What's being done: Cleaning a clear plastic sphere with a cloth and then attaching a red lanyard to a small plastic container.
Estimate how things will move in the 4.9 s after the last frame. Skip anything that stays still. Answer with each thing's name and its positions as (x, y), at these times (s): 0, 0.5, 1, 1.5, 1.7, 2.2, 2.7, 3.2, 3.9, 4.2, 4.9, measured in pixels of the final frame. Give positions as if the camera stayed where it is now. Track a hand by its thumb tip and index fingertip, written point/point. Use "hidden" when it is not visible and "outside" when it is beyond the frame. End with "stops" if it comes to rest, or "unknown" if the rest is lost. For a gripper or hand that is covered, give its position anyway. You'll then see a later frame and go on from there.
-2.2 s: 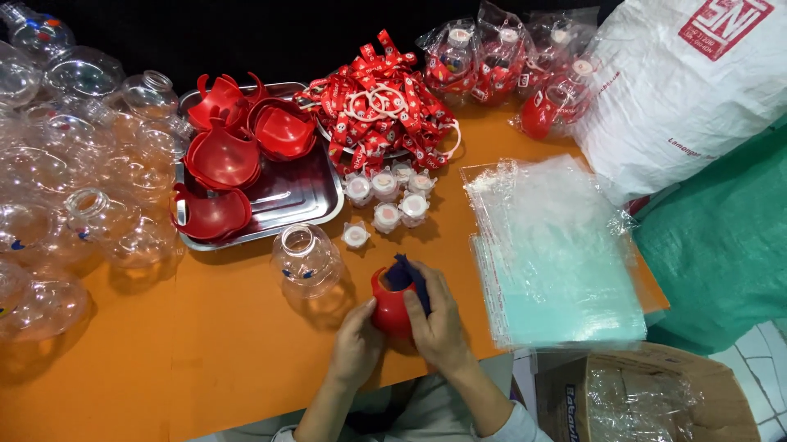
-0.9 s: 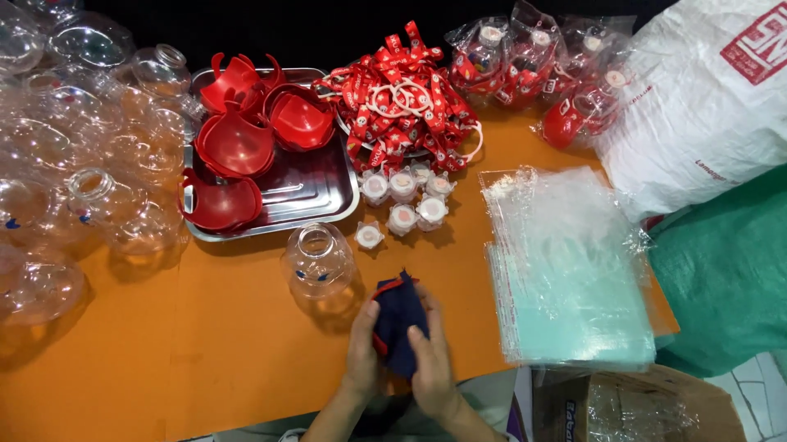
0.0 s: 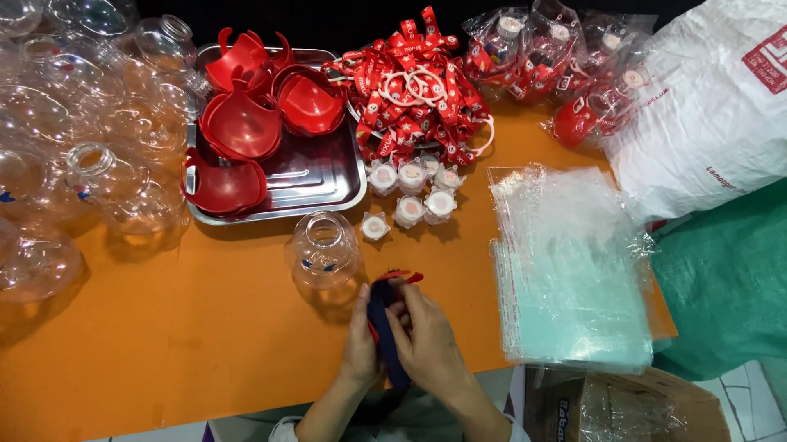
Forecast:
red plastic shell holder: (384, 309) (393, 312) (390, 305) (433, 305) (425, 300) (412, 309) (409, 293) (424, 305) (431, 318) (423, 312) (394, 324)
dark blue cloth: (386, 329) (395, 320) (394, 315) (479, 300) (472, 297) (428, 268) (417, 296) (427, 279) (449, 280) (438, 286) (398, 319)
left hand: (362, 289)/(405, 284) (376, 289)/(413, 286) (361, 287)/(407, 278) (410, 309)/(409, 277) (406, 306)/(399, 273) (404, 309)/(388, 268) (410, 332)/(416, 306) (432, 332)/(430, 338) (399, 313)/(419, 310) (387, 303)/(406, 301) (378, 302)/(401, 282)
right hand: (386, 311)/(389, 286) (397, 330)/(398, 327) (382, 329)/(376, 300) (458, 304)/(457, 283) (452, 303)/(451, 290) (435, 296)/(425, 265) (415, 334)/(402, 299) (433, 288)/(422, 264) (471, 272)/(449, 260) (449, 293)/(448, 276) (395, 320)/(387, 301)

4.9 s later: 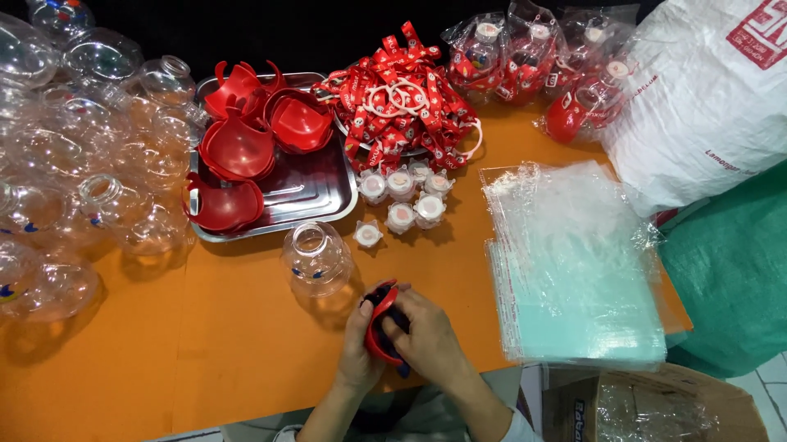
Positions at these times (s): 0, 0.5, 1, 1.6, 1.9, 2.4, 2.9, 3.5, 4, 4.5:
red plastic shell holder: (384, 327) (381, 314) (392, 304) (390, 309) (393, 304) (398, 307) (394, 306) (415, 331) (411, 317) (412, 323)
dark blue cloth: (389, 322) (393, 317) (412, 281) (387, 296) (401, 289) (395, 301) (409, 290) (421, 304) (415, 310) (399, 297)
left hand: (366, 305)/(390, 286) (351, 298)/(396, 291) (380, 301)/(401, 295) (379, 314)/(397, 297) (366, 305)/(399, 289) (369, 315)/(390, 305) (413, 335)/(405, 344) (408, 353)/(413, 363) (411, 350)/(412, 359) (407, 352)/(398, 366)
right hand: (385, 322)/(377, 305) (373, 340)/(368, 302) (417, 313)/(413, 271) (386, 330)/(387, 283) (403, 323)/(398, 284) (395, 339)/(394, 299) (416, 327)/(420, 287) (431, 291)/(418, 295) (432, 319)/(421, 298) (406, 300)/(389, 286)

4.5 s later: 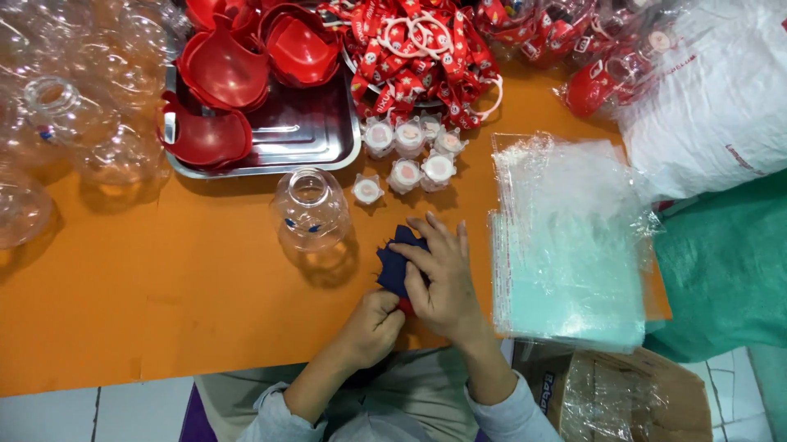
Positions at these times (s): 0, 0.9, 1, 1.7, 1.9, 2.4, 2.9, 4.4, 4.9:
red plastic shell holder: (407, 289) (402, 287) (403, 288) (410, 293) (389, 289) (385, 286) (383, 287) (404, 286) (396, 272)
dark blue cloth: (401, 262) (425, 268) (428, 272) (436, 296) (398, 311) (387, 295) (392, 282) (425, 302) (423, 281)
left hand: (398, 317)/(389, 330) (404, 313)/(412, 308) (410, 312)/(421, 302) (387, 287)/(395, 257) (377, 292)/(394, 258) (359, 274)/(402, 266) (356, 274)/(399, 259) (378, 277)/(403, 270) (393, 290)/(406, 286)
right hand: (408, 265)/(390, 248) (427, 282)/(428, 248) (431, 280)/(429, 250) (444, 284)/(427, 264) (390, 300)/(382, 280) (378, 289)/(375, 273) (389, 280)/(388, 264) (410, 314)/(416, 294) (411, 304)/(424, 271)

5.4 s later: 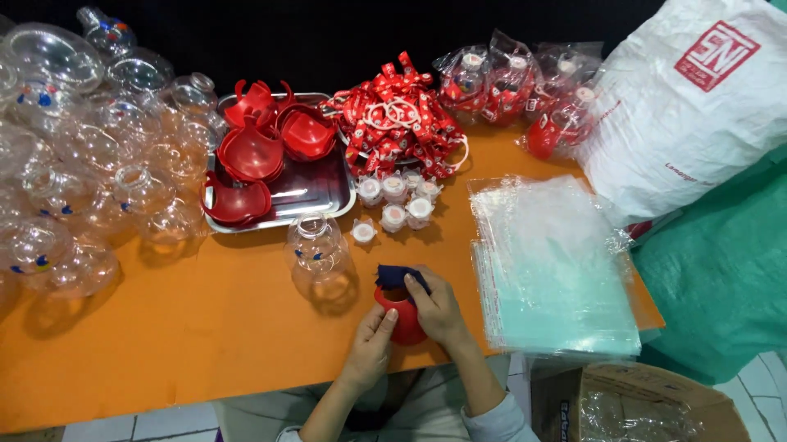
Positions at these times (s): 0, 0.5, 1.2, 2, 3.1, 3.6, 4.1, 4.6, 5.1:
red plastic shell holder: (401, 316) (397, 305) (405, 307) (416, 310) (371, 306) (365, 317) (371, 319) (369, 318) (408, 295)
dark blue cloth: (401, 279) (380, 296) (368, 239) (401, 216) (368, 228) (311, 244) (352, 266) (355, 247) (366, 229)
left hand: (393, 312)/(410, 306) (385, 316)/(400, 302) (406, 327)/(422, 312) (393, 310)/(412, 317) (356, 304)/(369, 277) (341, 301)/(372, 283) (349, 301)/(374, 287) (342, 301)/(365, 280) (364, 311)/(355, 276)
right hand: (408, 277)/(395, 276) (383, 329)/(375, 298) (366, 296)/(392, 308) (421, 244)/(422, 267) (415, 283)/(417, 259) (355, 324)/(349, 310) (399, 324)/(385, 314) (404, 296)/(403, 275) (431, 297)/(419, 280)

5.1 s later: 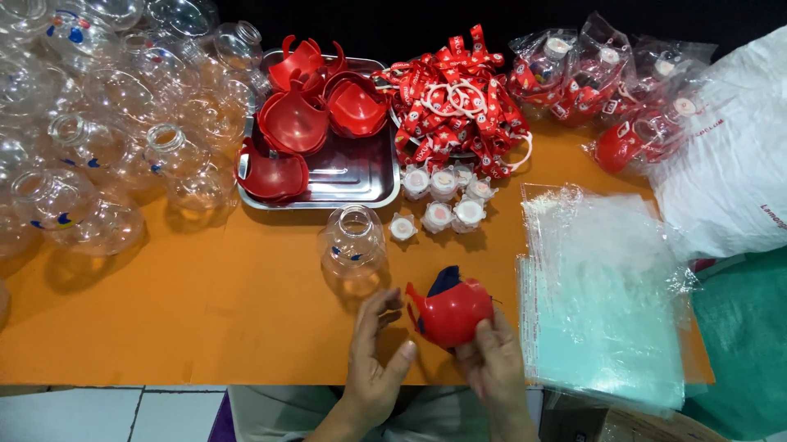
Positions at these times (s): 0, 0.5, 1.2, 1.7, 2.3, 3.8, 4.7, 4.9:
red plastic shell holder: (451, 314) (418, 324) (449, 329) (446, 311) (434, 304) (412, 313) (406, 309) (401, 307)
clear round plastic bottle: (353, 242) (353, 242) (353, 242) (370, 250) (376, 306) (374, 319) (367, 315) (367, 313)
left hand: (406, 335)/(400, 290) (402, 322)/(414, 314) (384, 314)/(370, 288) (390, 270)/(357, 229) (421, 338)/(390, 276) (401, 349)/(391, 276) (403, 339)/(369, 265) (400, 330)/(367, 265)
right hand: (477, 324)/(464, 299) (413, 362)/(443, 285) (457, 323)/(457, 284) (472, 300)/(457, 270) (453, 293)/(446, 266) (420, 293)/(409, 275) (415, 294)/(408, 274) (425, 296)/(410, 275)

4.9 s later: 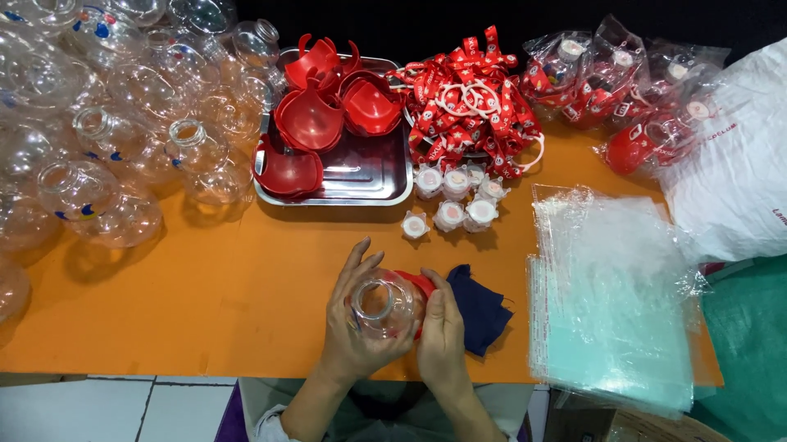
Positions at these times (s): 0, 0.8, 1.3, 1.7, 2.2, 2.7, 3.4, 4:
red plastic shell holder: (414, 301) (399, 286) (377, 265) (378, 264) (379, 261) (379, 267) stops
dark blue cloth: (478, 309) (478, 309) (478, 309) (478, 309) (478, 309) (478, 309) (478, 309) (426, 245)
clear round plastic bottle: (382, 306) (384, 282) (376, 262) stops
left hand: (416, 322)/(385, 258) (414, 298)/(372, 236) (386, 304)/(352, 237) (389, 301)/(345, 246) (398, 302)/(349, 241) (397, 306)/(352, 246) (400, 312)/(336, 244) (398, 309)/(354, 241)
right hand: (440, 290)/(423, 269) (425, 295)/(421, 254) (373, 308)/(404, 225) (371, 301)/(394, 232) (385, 307)/(400, 231) (381, 310)/(404, 245) (394, 314)/(417, 258) (430, 277)/(416, 265)

